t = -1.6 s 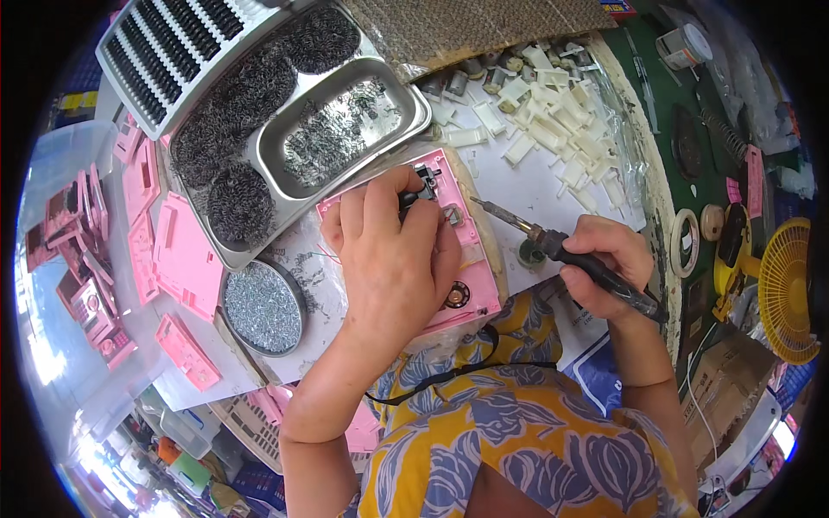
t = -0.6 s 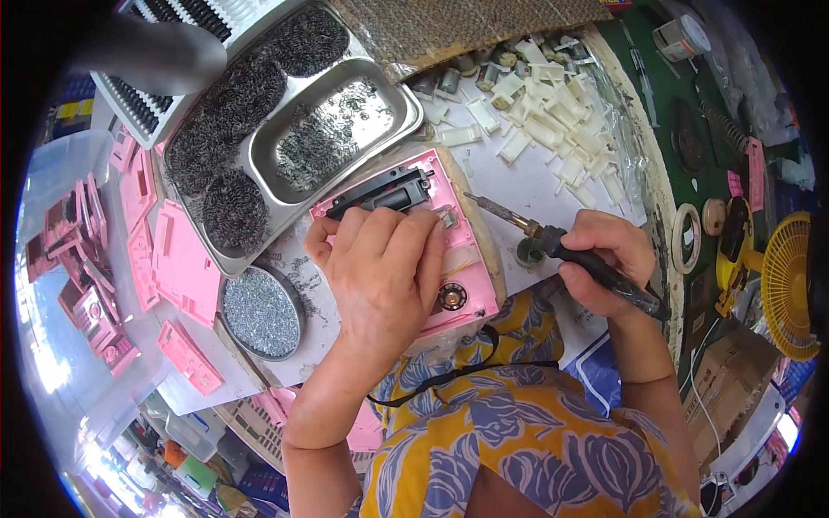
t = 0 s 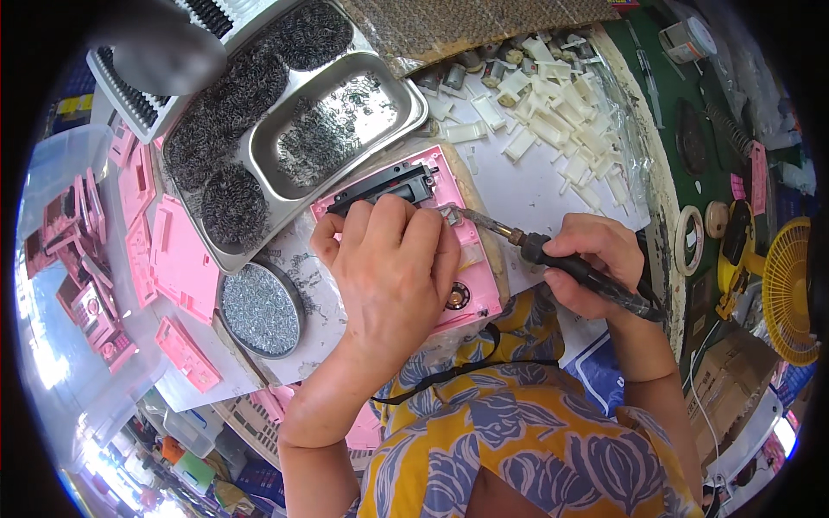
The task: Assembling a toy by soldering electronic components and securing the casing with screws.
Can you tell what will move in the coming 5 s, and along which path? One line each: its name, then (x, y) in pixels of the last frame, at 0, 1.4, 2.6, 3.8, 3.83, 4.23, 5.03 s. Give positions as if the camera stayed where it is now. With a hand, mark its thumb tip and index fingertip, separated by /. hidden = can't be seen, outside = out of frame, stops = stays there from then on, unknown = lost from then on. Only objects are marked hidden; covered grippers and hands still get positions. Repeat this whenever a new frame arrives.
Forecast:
black-handled soldering iron: (557, 258) (567, 257) (544, 211) (434, 219) (438, 216) (498, 250) (524, 263)
left hand: (442, 228)/(433, 233) (439, 227)/(432, 226) (387, 251)/(382, 239) (398, 244)/(394, 241) (396, 244)/(393, 240) (394, 239)/(385, 237) (390, 230)/(376, 236)
right hand: (546, 270)/(551, 247) (555, 269)/(564, 244) (524, 252)/(533, 183) (403, 235)/(376, 182) (404, 234)/(377, 182) (448, 256)/(441, 208) (509, 277)/(513, 252)

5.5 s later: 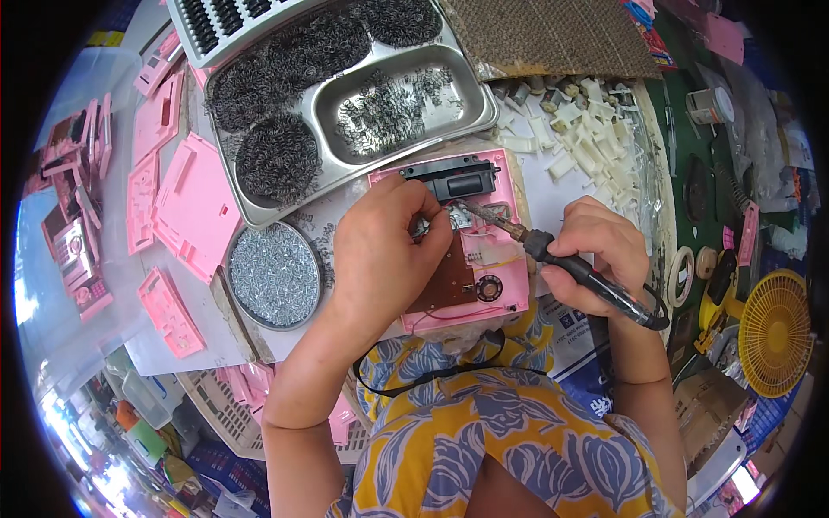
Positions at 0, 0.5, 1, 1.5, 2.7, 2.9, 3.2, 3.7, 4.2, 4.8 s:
black-handled soldering iron: (560, 256) (572, 258) (565, 255) (560, 250) (592, 256) (598, 254) (598, 251) (620, 250) (628, 255) (616, 278)
left hand: (438, 216)/(424, 219) (438, 215)/(423, 218) (437, 216)/(424, 216) (436, 213)/(426, 213) (438, 212)/(427, 214) (437, 212)/(423, 213) (433, 211)/(419, 212) (477, 247)/(487, 229) (480, 271)/(491, 253) (475, 279)/(482, 268)
right hand: (541, 270)/(554, 247) (554, 272)/(568, 249) (550, 266)/(560, 244) (541, 265)/(550, 240) (582, 271)/(598, 245) (589, 271)/(604, 243) (587, 268)/(604, 241) (608, 269)/(626, 240) (617, 274)/(635, 247) (606, 301)/(627, 271)

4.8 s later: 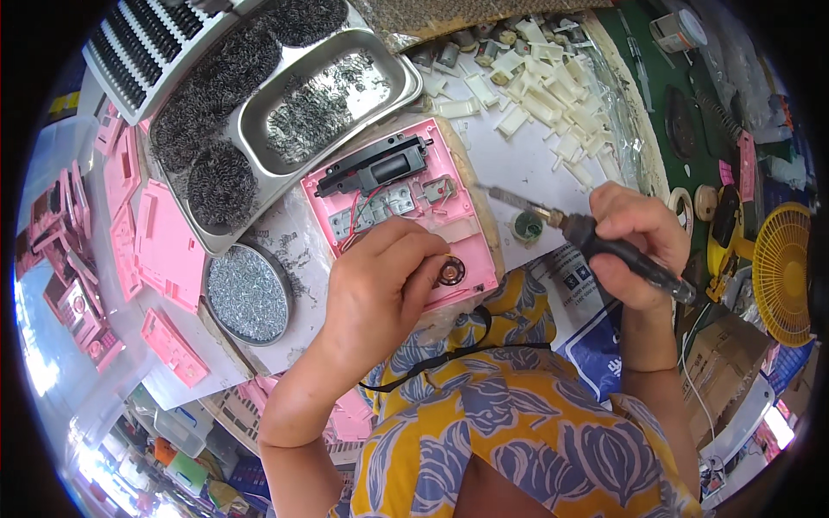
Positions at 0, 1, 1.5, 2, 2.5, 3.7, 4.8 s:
black-handled soldering iron: (591, 238) (555, 276) (580, 267) (586, 262) (564, 274) (776, 239) (751, 146)
left hand: (434, 263)/(438, 250) (430, 265)/(429, 254) (433, 267)/(439, 251) (432, 263)/(438, 248) (441, 260)/(444, 249) (440, 258)/(445, 249) (404, 274)/(406, 255)
right hand: (584, 267)/(602, 228) (545, 298)/(553, 272) (573, 292)/(582, 263) (578, 289)/(590, 256) (555, 297)/(562, 271) (772, 219)/(770, 222) (482, 284)/(468, 253)

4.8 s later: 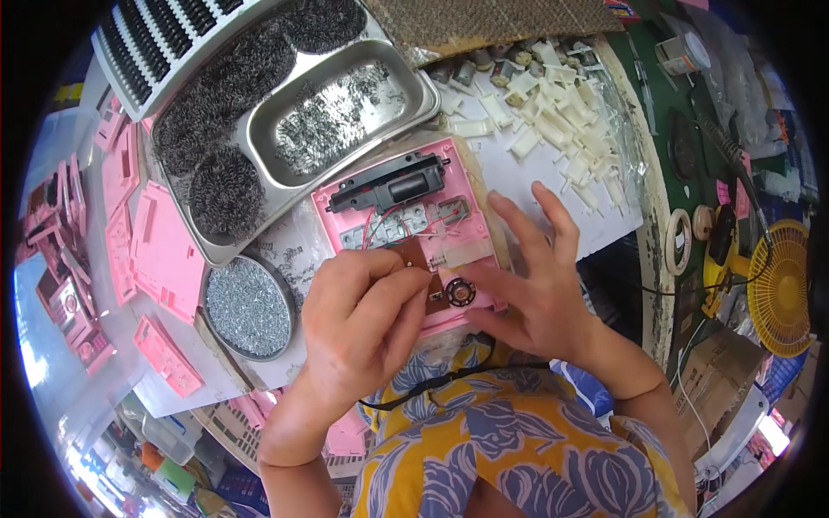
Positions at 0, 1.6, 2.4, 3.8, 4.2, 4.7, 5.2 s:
pink plastic back cover: hidden hidden (481, 137) (402, 250) stops
gray electric screwdriver: (155, 10) (155, 10) (155, 10) hidden hidden outside (749, 402)
left hand: (413, 296)/(418, 277) (391, 334)/(422, 254) (258, 295)/(315, 119) (369, 308)/(331, 265) (266, 305)/(252, 295) (238, 290)/(238, 301) (446, 340)/(447, 334)
right hand: (489, 306)/(476, 275) outside (672, 78)/(684, 1) (470, 286)/(432, 215) unknown

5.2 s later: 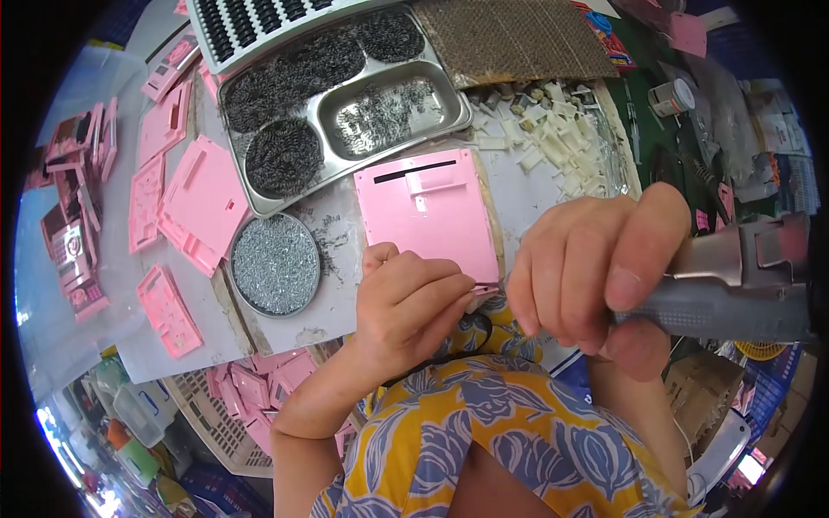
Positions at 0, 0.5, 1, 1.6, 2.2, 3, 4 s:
gray electric screwdriver: (706, 291) (703, 284) (667, 296) (645, 301) (683, 317) (673, 233) (621, 96)
left hand: (462, 296)/(467, 283) (458, 297)/(461, 284) (431, 283)/(413, 299) (458, 294)/(454, 289) (480, 296)/(486, 283) (468, 255)/(468, 247) (271, 249)/(265, 261)
right hand: (613, 370)/(624, 277) (615, 373)/(625, 289) (556, 335)/(569, 280) (518, 320)/(529, 289) (611, 374)/(614, 309) (547, 248)/(561, 203) (482, 116)/(487, 80)

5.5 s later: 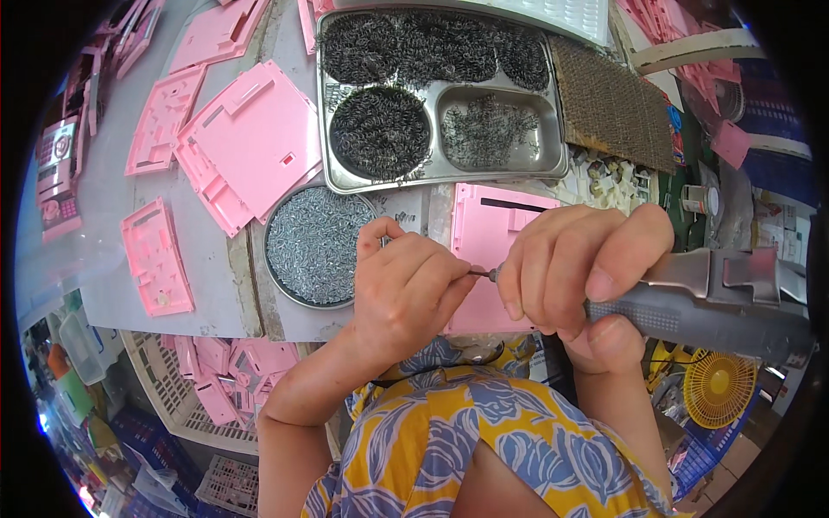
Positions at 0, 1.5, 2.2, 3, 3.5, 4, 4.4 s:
pink plastic back cover: (495, 246) (495, 246) (495, 246) (495, 246) (513, 241) (298, 366) hidden
gray electric screwdriver: (680, 304) (612, 291) (672, 346) (615, 382) (605, 367) (750, 316) (743, 250)
left hand: (462, 272)/(460, 269) (353, 243)/(344, 231) (448, 331)/(448, 322) (434, 325)/(466, 292) (490, 261)/(503, 223) (269, 341)/(246, 306) (151, 118)/(134, 107)
right hand: (613, 344)/(609, 267) (460, 286)/(484, 263) (607, 400)/(600, 337) (508, 402)/(518, 366) (470, 401)/(484, 370) (745, 355)/(740, 307) (707, 293)/(689, 203)

